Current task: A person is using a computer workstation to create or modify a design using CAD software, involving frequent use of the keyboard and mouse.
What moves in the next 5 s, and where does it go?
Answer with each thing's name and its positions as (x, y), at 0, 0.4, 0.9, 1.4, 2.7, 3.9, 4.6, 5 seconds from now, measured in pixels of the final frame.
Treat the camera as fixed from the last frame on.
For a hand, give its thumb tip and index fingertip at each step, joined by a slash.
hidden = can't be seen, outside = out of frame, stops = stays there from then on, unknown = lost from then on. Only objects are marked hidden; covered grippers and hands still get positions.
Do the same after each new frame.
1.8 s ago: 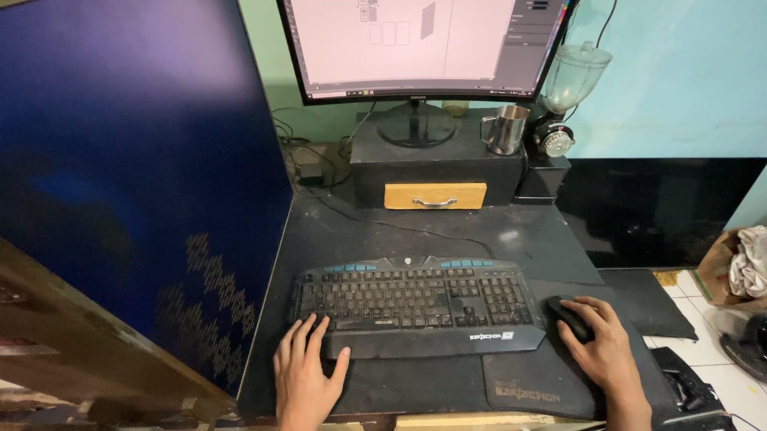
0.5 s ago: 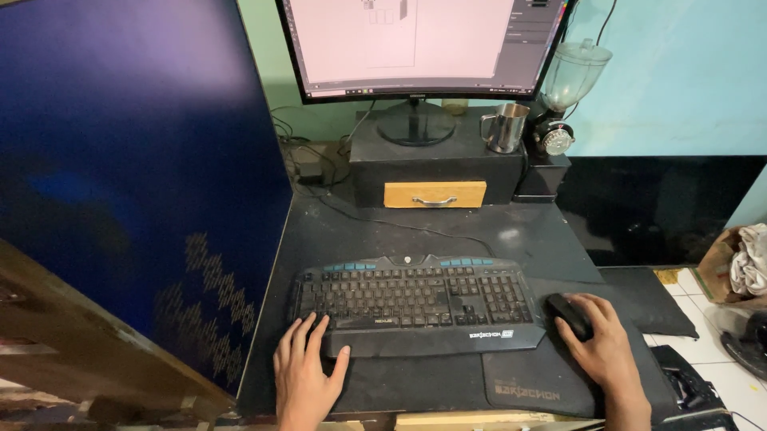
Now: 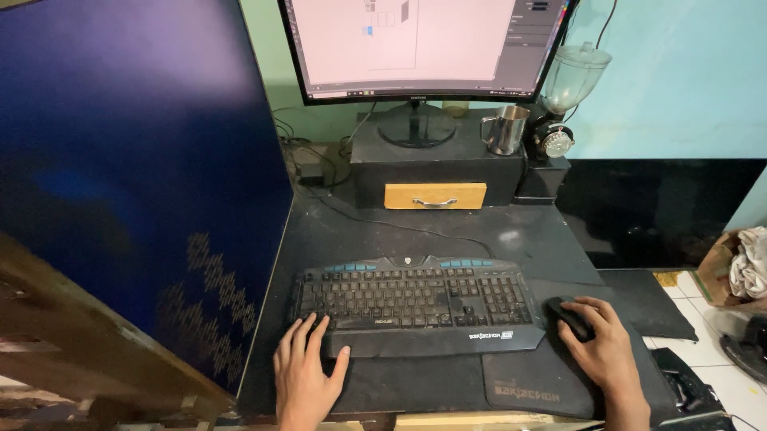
left hand: (346, 349)/(327, 319) (345, 349)/(326, 319) (346, 350)/(327, 319) (346, 349)/(327, 319) (346, 350)/(327, 319) (347, 349)/(327, 319) (350, 353)/(354, 322) (417, 339)/(443, 308)

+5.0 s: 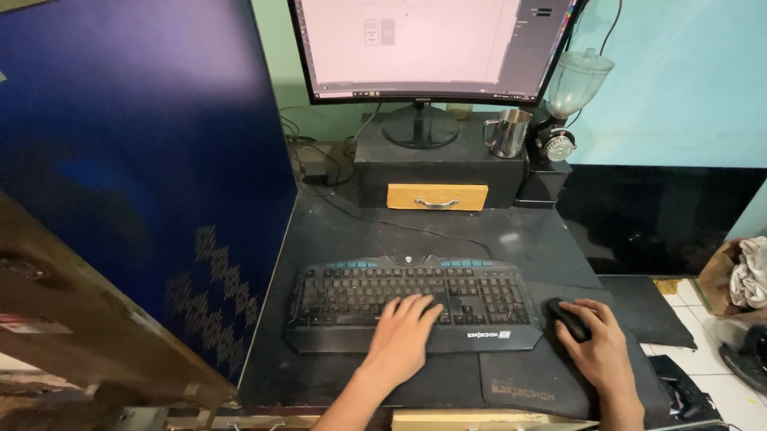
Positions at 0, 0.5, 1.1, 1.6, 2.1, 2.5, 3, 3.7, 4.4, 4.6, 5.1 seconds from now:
left hand: (413, 335)/(439, 305) (462, 325)/(459, 297) (466, 328)/(462, 300) (466, 327)/(463, 301) (421, 332)/(412, 295) (344, 332)/(323, 304) (341, 333)/(323, 309) stops

